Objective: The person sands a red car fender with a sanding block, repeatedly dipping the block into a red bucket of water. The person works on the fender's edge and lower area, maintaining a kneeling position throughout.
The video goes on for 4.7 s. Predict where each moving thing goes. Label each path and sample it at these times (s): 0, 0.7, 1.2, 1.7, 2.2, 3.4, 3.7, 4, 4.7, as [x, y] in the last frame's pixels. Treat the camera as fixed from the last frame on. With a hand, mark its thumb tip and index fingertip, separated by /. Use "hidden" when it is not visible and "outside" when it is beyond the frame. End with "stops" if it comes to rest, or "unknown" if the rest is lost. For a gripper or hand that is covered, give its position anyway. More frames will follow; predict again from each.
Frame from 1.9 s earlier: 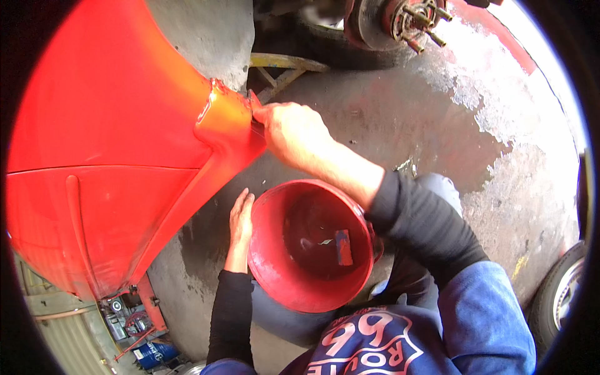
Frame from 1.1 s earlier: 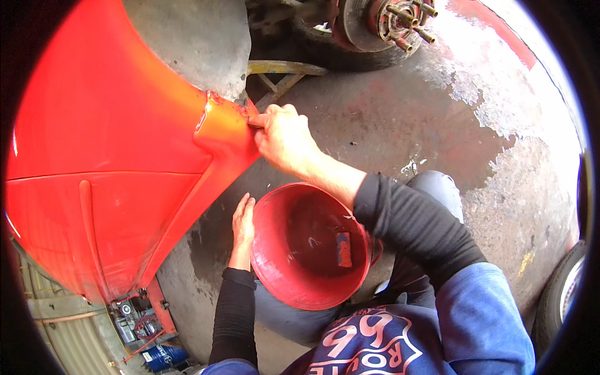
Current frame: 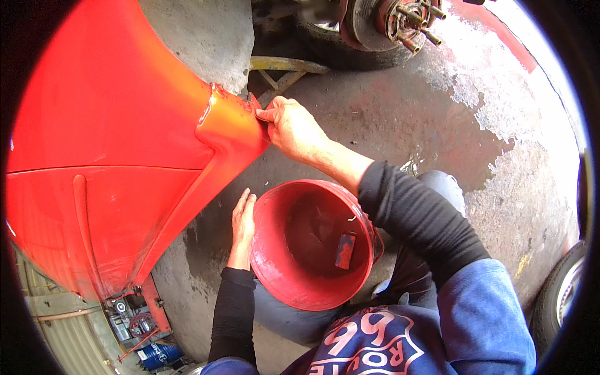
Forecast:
dark folded sandpaper: [262, 122] [263, 122] [261, 120] [264, 121] [274, 107] [255, 92] [261, 98] [277, 140] [272, 122]
right hand: [270, 126]/[260, 118] [271, 125]/[258, 118] [269, 122]/[255, 115] [267, 124]/[258, 120] [287, 112]/[282, 111] [258, 90]/[247, 105] [262, 98]/[253, 109] [273, 114]/[263, 126] [269, 105]/[261, 116]

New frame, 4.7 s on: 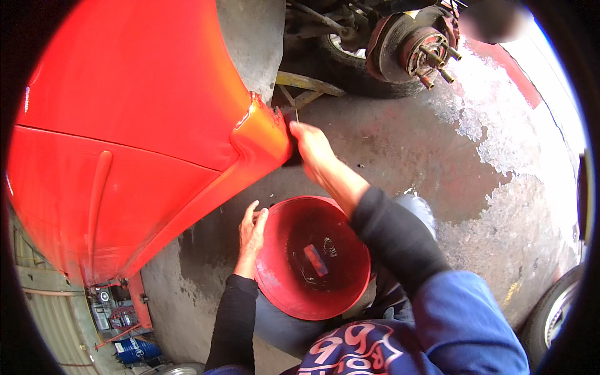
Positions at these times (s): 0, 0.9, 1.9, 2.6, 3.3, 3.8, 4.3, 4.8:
dark folded sandpaper: [292, 136] [316, 146] [289, 146] [318, 131] [283, 134] [286, 137] [301, 125] [288, 137]
left hand: [266, 210]/[257, 202] [333, 229]/[342, 228] [256, 208]/[258, 205] [304, 230]/[310, 226] [235, 204]/[243, 206] [252, 211]/[253, 206] stops
right hand: [291, 120]/[281, 129] [317, 129]/[310, 134] [294, 119]/[271, 127] [315, 117]/[310, 120] [289, 153]/[289, 151] [294, 153]/[293, 152] [304, 137]/[302, 130] [296, 154]/[294, 153]

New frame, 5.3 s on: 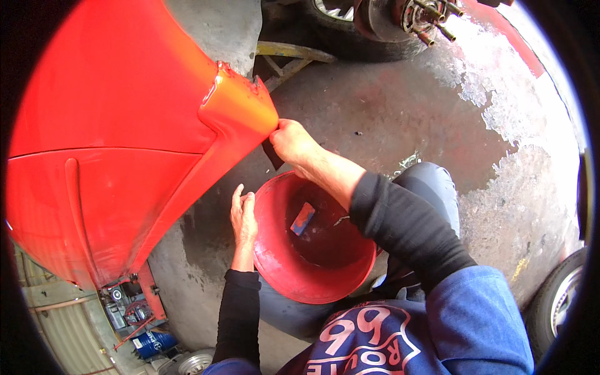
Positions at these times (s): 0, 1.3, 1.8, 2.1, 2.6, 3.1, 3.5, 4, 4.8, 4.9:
dark folded sandpaper: [273, 153] hidden [315, 123] [275, 108] [277, 101] [284, 112] [322, 109] [259, 86] [302, 83] [296, 86]
left hand: [249, 193]/[242, 184] [247, 198]/[239, 189] [246, 188]/[250, 189] [247, 188]/[252, 191] [251, 189]/[251, 186] [247, 191]/[246, 185] [338, 210]/[345, 209] [235, 181]/[243, 181] [241, 196]/[248, 193] [242, 196]/[249, 193]
right hand: [274, 136]/[264, 133] [271, 165]/[258, 147] [311, 122]/[313, 116] [265, 127]/[276, 114] [275, 98]/[283, 105] [305, 77]/[277, 92] [325, 80]/[312, 96] [265, 94]/[258, 99] [297, 87]/[298, 78] [284, 103]/[284, 85]

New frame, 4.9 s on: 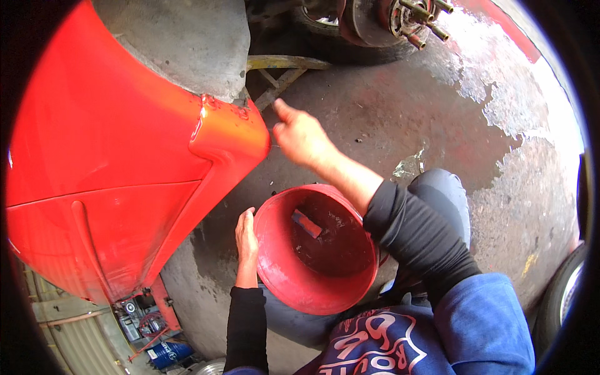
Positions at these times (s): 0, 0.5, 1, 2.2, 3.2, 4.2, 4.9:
dark folded sandpaper: [289, 102] [262, 120] [277, 143] [280, 143] [276, 128] [269, 167] [277, 143]
right hand: [278, 121]/[277, 102] [267, 131]/[261, 123] [281, 145]/[270, 132] [287, 137]/[284, 124] [266, 115]/[264, 120] [264, 129]/[255, 133] [267, 115]/[261, 121]

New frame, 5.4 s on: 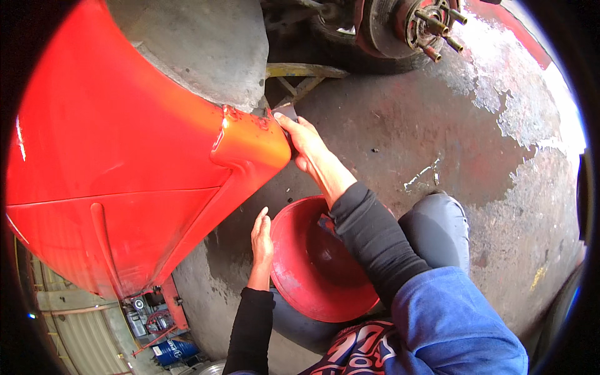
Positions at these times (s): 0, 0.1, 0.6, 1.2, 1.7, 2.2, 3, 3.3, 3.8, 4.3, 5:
dark folded sandpaper: [287, 122] [291, 130] [283, 110] [291, 129] [289, 121] [287, 112] [288, 116] [293, 133] [291, 142] [294, 157] [287, 122]
right hand: [278, 117]/[278, 120] [277, 117]/[276, 121] [270, 110]/[277, 114] [273, 121]/[280, 125] [275, 118]/[281, 121] [270, 113]/[276, 116] [271, 112]/[272, 117] [276, 119]/[275, 124] [280, 122]/[273, 131] [284, 135]/[282, 147] [270, 115]/[275, 119]

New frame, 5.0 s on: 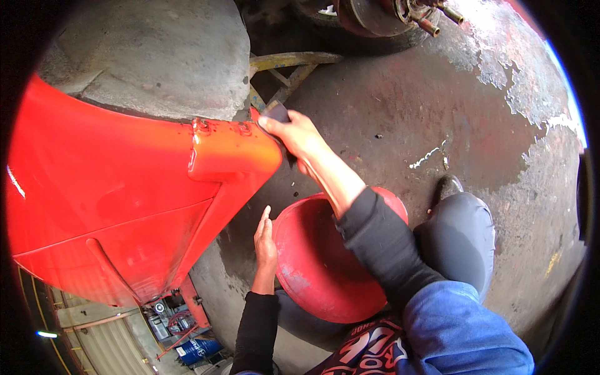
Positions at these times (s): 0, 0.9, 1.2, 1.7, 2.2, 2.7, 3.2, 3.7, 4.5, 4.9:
dark folded sandpaper: [277, 119] [283, 131] [314, 142] [287, 135] [276, 136] [274, 139] [270, 143] [269, 144] [230, 129] [229, 130]
right hand: [258, 114]/[265, 116] [262, 121]/[270, 126] [305, 135]/[306, 135] [290, 137]/[286, 121] [288, 145]/[279, 125] [282, 149]/[267, 130] [279, 155]/[263, 131] [277, 155]/[265, 132] [245, 142]/[230, 126] [241, 134]/[226, 115]

